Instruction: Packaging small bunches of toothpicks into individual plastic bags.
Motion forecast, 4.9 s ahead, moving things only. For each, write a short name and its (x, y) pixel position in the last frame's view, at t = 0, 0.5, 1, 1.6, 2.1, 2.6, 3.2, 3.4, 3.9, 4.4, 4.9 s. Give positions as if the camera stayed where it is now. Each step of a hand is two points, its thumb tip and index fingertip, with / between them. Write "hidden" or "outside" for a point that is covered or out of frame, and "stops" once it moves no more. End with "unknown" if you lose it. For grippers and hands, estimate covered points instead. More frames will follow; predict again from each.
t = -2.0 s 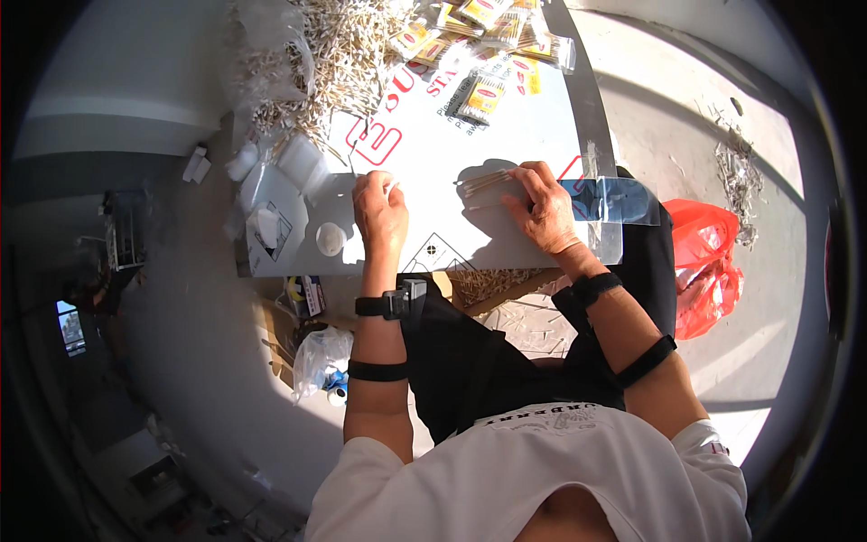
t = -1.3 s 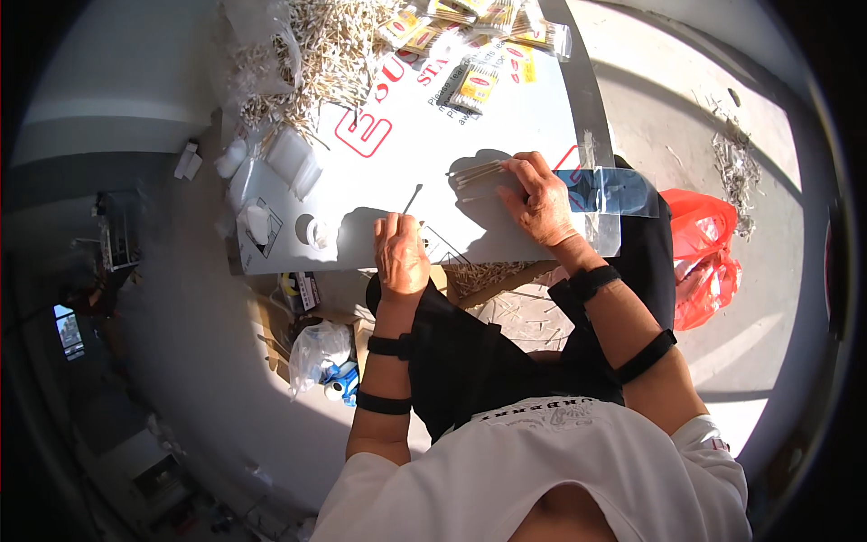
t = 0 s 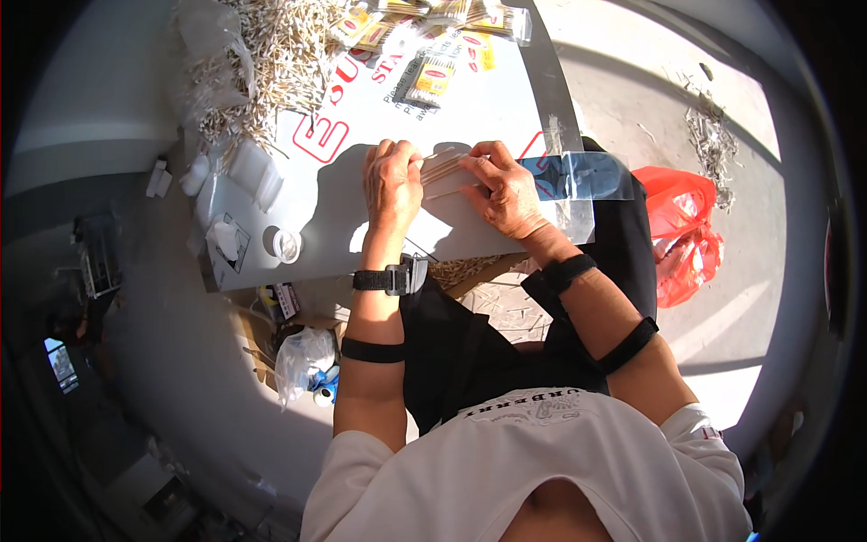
bunch of wooden cotton swabs: (442, 171) (445, 175) (445, 175) (446, 177) (449, 179) (447, 179) (441, 179) (446, 178) (443, 178) (454, 171) (461, 164)
few loose cotton swabs: hidden hidden hidden hidden (324, 85) (379, 125) (376, 117) (422, 145) (422, 157) hidden hidden
left hand: (413, 163)/(415, 157) (415, 163)/(415, 159) (416, 164)/(416, 159) (416, 165)/(422, 160) (340, 98)/(321, 94) (364, 140)/(362, 138) (385, 139)/(380, 137) (406, 149)/(406, 145) (368, 132)/(364, 127) (463, 187)/(425, 146) (442, 175)/(416, 135)
right hand: (472, 190)/(465, 164) (467, 196)/(468, 172) (467, 196)/(470, 173) (456, 197)/(456, 164) (457, 199)/(465, 173) (457, 197)/(466, 173) (458, 199)/(462, 171) (460, 199)/(463, 171) (459, 200)/(464, 174) (487, 174)/(485, 164) (489, 131)/(480, 107)

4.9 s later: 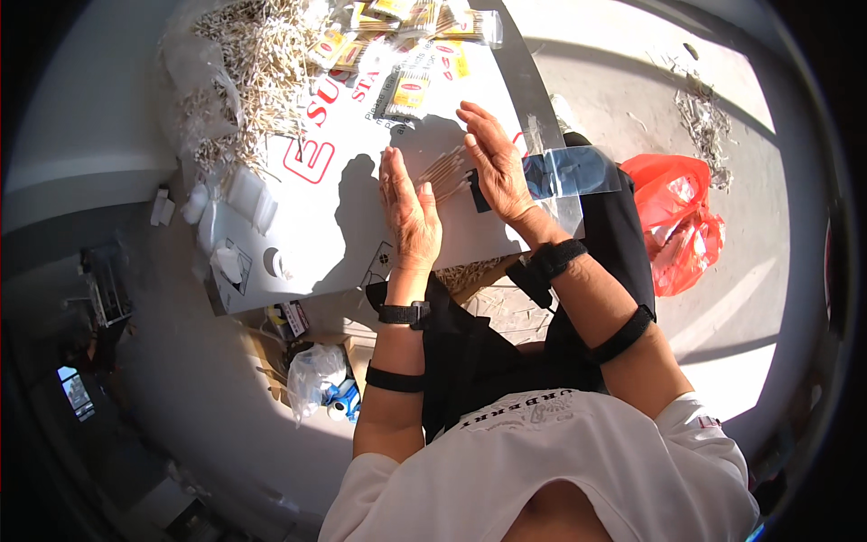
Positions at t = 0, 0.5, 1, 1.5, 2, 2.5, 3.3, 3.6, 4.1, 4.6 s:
bunch of wooden cotton swabs: (444, 173) (456, 178) (454, 179) (458, 180) (464, 173) (469, 178) stops
left hand: (428, 186)/(398, 149) (449, 176)/(413, 140) (453, 182)/(424, 143) (445, 189)/(437, 152) (478, 195)/(445, 150) (487, 208)/(443, 157) unknown
right hand: (468, 138)/(457, 115) (484, 154)/(479, 134) (481, 196)/(485, 193) (495, 197)/(483, 177) (476, 156)/(470, 129) (498, 170)/(491, 161) (494, 193)/(492, 186) (488, 187)/(486, 177) (484, 176)/(481, 166) (483, 175)/(481, 169)

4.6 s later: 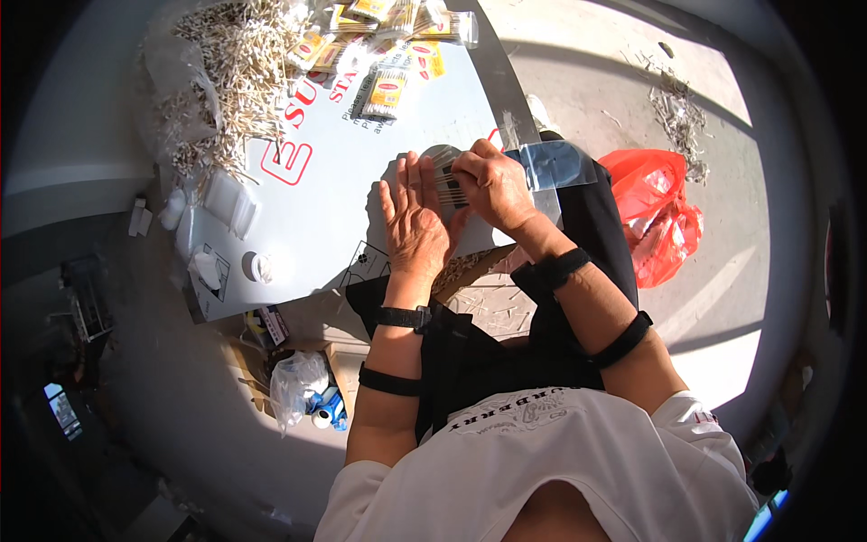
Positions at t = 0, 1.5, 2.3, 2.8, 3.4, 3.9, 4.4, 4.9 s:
few loose cotton swabs: hidden hidden hidden hidden hidden (277, 143) (268, 151) (415, 148)
right hand: (459, 172)/(457, 166) (470, 201)/(470, 194) (469, 190)/(464, 175) (462, 177)/(458, 162) (456, 174)/(457, 165) stops

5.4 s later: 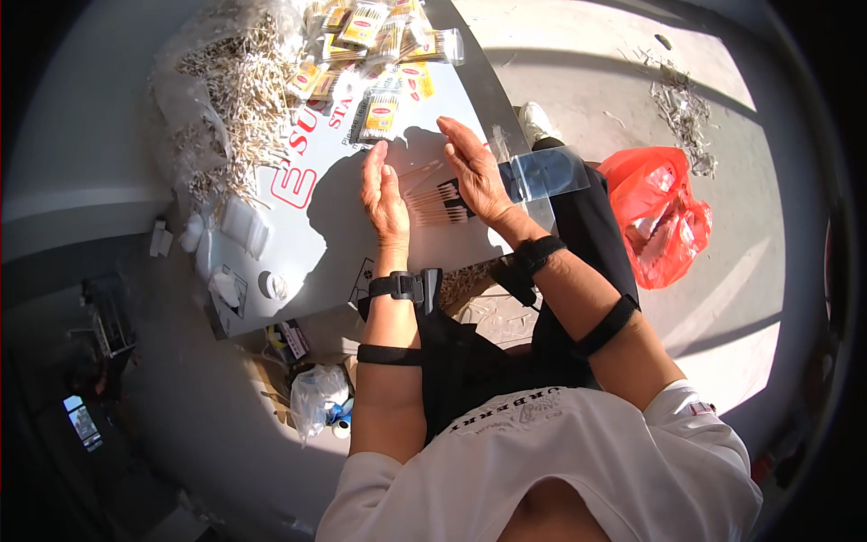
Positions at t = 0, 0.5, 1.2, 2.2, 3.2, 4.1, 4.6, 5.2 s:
bunch of wooden cotton swabs: (433, 198) (434, 201) (448, 203) (449, 198) (453, 193) (483, 181) (502, 180) (518, 177)
left hand: (387, 165)/(379, 143) (378, 181)/(381, 156) (461, 228)/(430, 182) (466, 226)/(431, 181) (469, 218)/(435, 178) (506, 214)/(468, 169) (522, 214)/(488, 168) (530, 205)/(502, 160)
right hand: (446, 147)/(439, 121) (461, 142)/(449, 128) (464, 216)/(442, 179) (468, 207)/(459, 167) (515, 188)/(527, 181) (518, 179)/(524, 177) (520, 176)/(528, 177) (548, 155)/(554, 148)

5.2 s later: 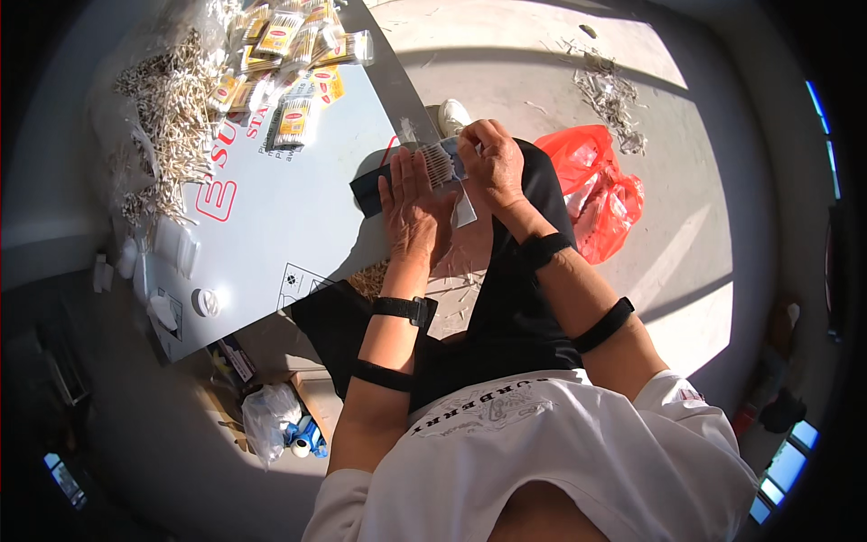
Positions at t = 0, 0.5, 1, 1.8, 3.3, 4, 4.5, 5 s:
filled swab packet with yellow label: (293, 122) (293, 122) (293, 122) (293, 122) (293, 122) (291, 127) (275, 133) (260, 139)
left hand: (448, 193)/(416, 151) (396, 163)/(368, 141) unknown
right hand: (462, 141)/(467, 133) (451, 140)/(449, 150) (440, 145)/(440, 152) (459, 179)/(439, 139) (456, 156)/(457, 166) (477, 144)/(469, 153) (480, 147)/(478, 145) (479, 146)/(473, 146)

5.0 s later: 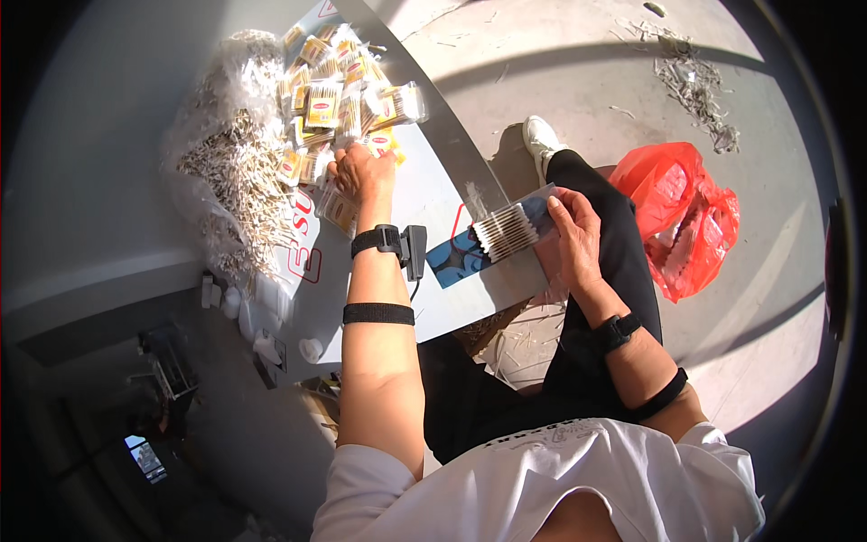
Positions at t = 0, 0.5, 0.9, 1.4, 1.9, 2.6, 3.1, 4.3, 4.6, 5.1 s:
yellow paper label: hidden hidden hidden hidden (364, 148) (506, 283) (475, 234) (496, 226) (498, 228) (504, 218)
left hand: (391, 155)/(367, 150) (376, 159)/(370, 157) (375, 144)/(367, 144) (378, 149)/(370, 149) (371, 143)/(364, 146) (501, 289)/(500, 295) (459, 232)/(457, 243) (518, 254)/(458, 225) (520, 256)/(463, 220) (524, 252)/(482, 211)
right hand: (553, 197)/(550, 191) (554, 196)/(552, 191) (553, 195)/(549, 192) (552, 197)/(550, 197) (544, 197)/(541, 196) (513, 289)/(519, 291) (523, 192)/(530, 191) (523, 204)/(527, 212) (529, 202)/(531, 210) (518, 221)/(527, 227)

